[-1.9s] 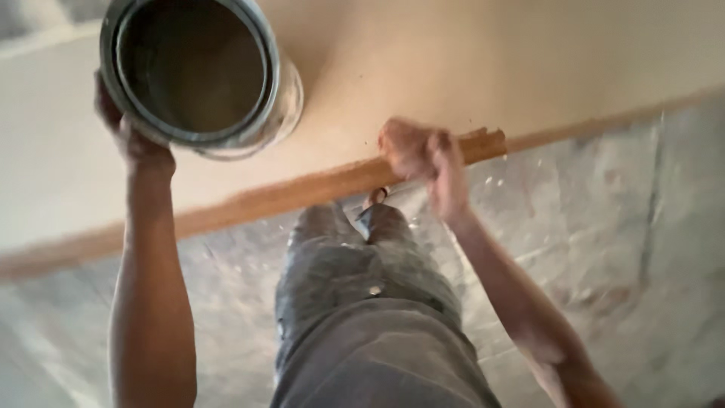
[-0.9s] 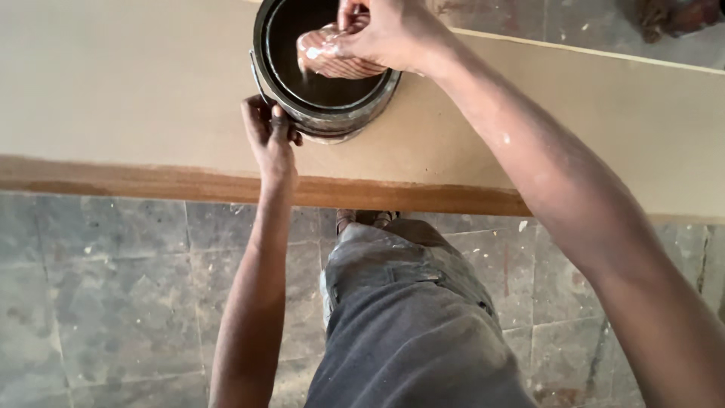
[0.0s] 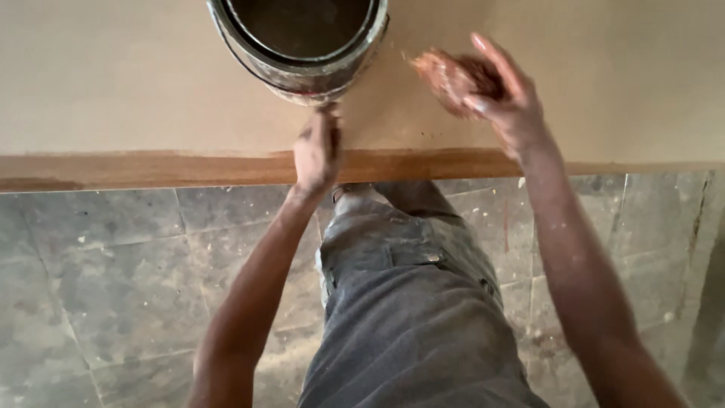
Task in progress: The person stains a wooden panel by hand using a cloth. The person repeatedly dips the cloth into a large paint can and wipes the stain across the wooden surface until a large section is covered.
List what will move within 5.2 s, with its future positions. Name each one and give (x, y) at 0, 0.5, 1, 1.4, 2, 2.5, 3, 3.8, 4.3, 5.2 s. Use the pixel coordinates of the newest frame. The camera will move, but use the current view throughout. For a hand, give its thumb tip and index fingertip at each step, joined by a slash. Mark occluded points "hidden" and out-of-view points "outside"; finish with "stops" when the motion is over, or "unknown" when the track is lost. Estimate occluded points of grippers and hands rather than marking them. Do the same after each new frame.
stain-soaked cloth: (459, 82) (436, 118) (441, 1) (443, 122) (441, 119) (438, 116) (462, 119) outside (435, 150) (506, 149)
left hand: (333, 121)/(333, 112) (376, 111)/(383, 85) (373, 112)/(379, 85) (371, 115)/(380, 84) (365, 114)/(373, 87) (373, 109)/(377, 81) (372, 108)/(374, 85) (373, 109)/(378, 88) (370, 109)/(378, 91) (363, 114)/(365, 92)
right hand: (459, 103)/(467, 41) (451, 132)/(429, 107) (457, 30)/(427, 1) (455, 152)/(424, 128) (457, 23)/outside (453, 149)/(427, 124) (469, 151)/(447, 120) (464, 34)/outside (448, 168)/(420, 150) (497, 177)/(491, 142)

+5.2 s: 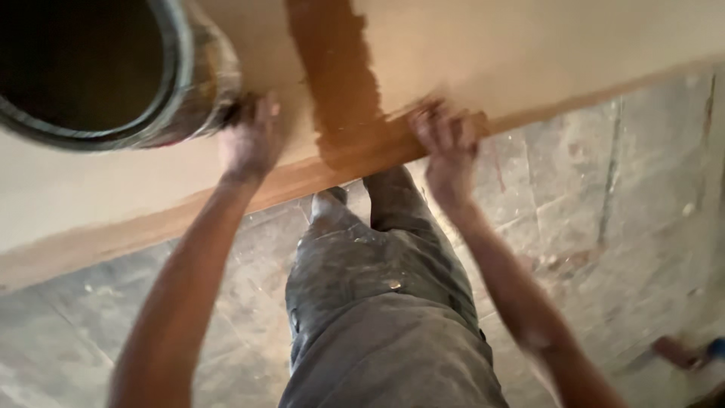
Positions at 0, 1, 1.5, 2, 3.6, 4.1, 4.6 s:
stain-soaked cloth: (439, 120) outside outside hidden outside outside outside
left hand: (273, 123)/(267, 99) (645, 2)/outside outside outside outside outside outside
right hand: (439, 152)/(421, 117) outside outside outside outside outside outside

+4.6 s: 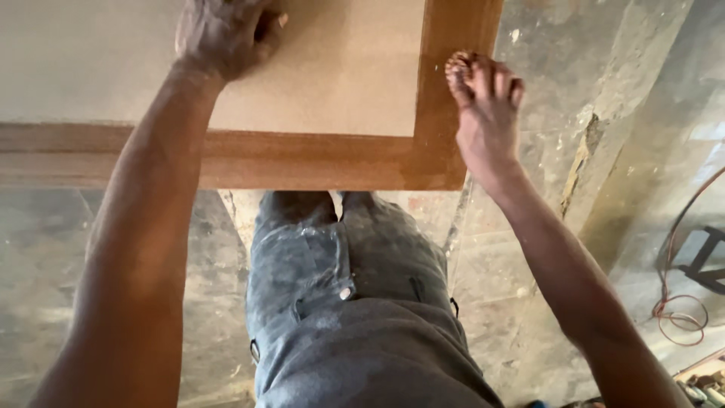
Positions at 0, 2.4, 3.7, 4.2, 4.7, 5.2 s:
stain-soaked cloth: (469, 70) (454, 178) (299, 165) (354, 170) (343, 164) outside
right hand: (471, 93)/(456, 72) (466, 198)/(436, 172) (303, 197)/(267, 164) (357, 177)/(338, 153) (331, 166)/(336, 145) outside

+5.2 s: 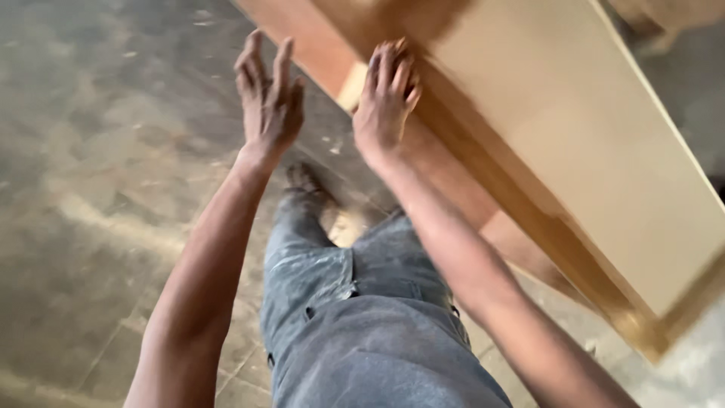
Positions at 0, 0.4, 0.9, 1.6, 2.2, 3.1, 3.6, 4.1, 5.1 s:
stain-soaked cloth: (397, 59) outside outside outside (454, 99) (523, 185) (557, 227) (393, 16) outside
left hand: (297, 82)/(288, 41) outside outside outside outside (615, 164)/(637, 158) (600, 160)/(623, 155) outside outside
right hand: (366, 97)/(384, 49) outside outside outside (426, 111)/(465, 85) (586, 324)/(597, 323) (518, 227)/(558, 205) (352, 26)/outside outside

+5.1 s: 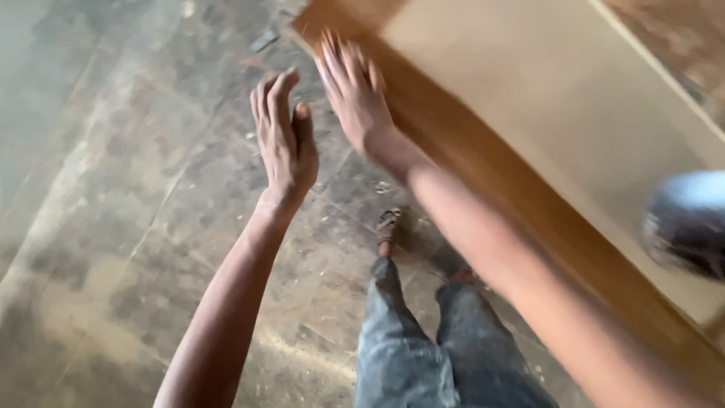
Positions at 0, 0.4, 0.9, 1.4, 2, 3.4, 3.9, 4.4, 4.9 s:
metal paint can: (691, 224) (691, 224) outside outside outside outside outside outside outside
stain-soaked cloth: (346, 57) (622, 293) outside outside outside outside outside outside outside
left hand: (307, 102)/(295, 75) (545, 196)/(544, 171) (705, 216)/(715, 183) (661, 242)/(682, 215) (674, 249)/(688, 228) (707, 282)/outside (657, 290)/(685, 265) (646, 285)/(676, 243) (640, 279)/(672, 242)
right hand: (342, 95)/(325, 52) (635, 308)/(653, 280) outside outside outside outside outside outside outside

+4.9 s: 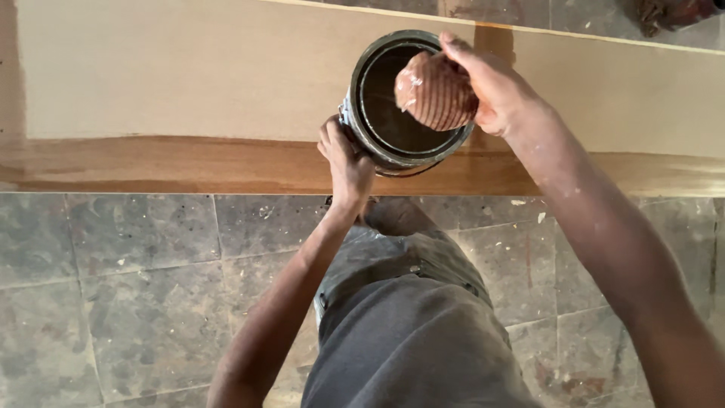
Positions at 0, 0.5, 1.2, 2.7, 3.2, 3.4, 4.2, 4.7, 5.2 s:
metal paint can: (408, 102) (406, 101) (404, 96) (239, 216) (239, 216) (239, 216) (239, 216) (239, 216) hidden
stain-soaked cloth: (436, 91) (444, 100) (458, 125) (538, 48) (619, 51) (499, 44) outside (635, 59) outside
left hand: (358, 154)/(344, 114) (359, 155)/(344, 116) (354, 135)/(345, 102) (456, 28)/(450, 10) (465, 10)/(455, 3) (460, 6)/outside (600, 78)/(600, 57) (587, 67)/(591, 46) (580, 71)/(586, 51)
right hand: (447, 49)/(435, 68) (451, 79)/(435, 76) (485, 137)/(454, 126) (527, 73)/(524, 47) (595, 64)/(606, 37) (502, 68)/(500, 35) outside (643, 76)/(639, 59) outside

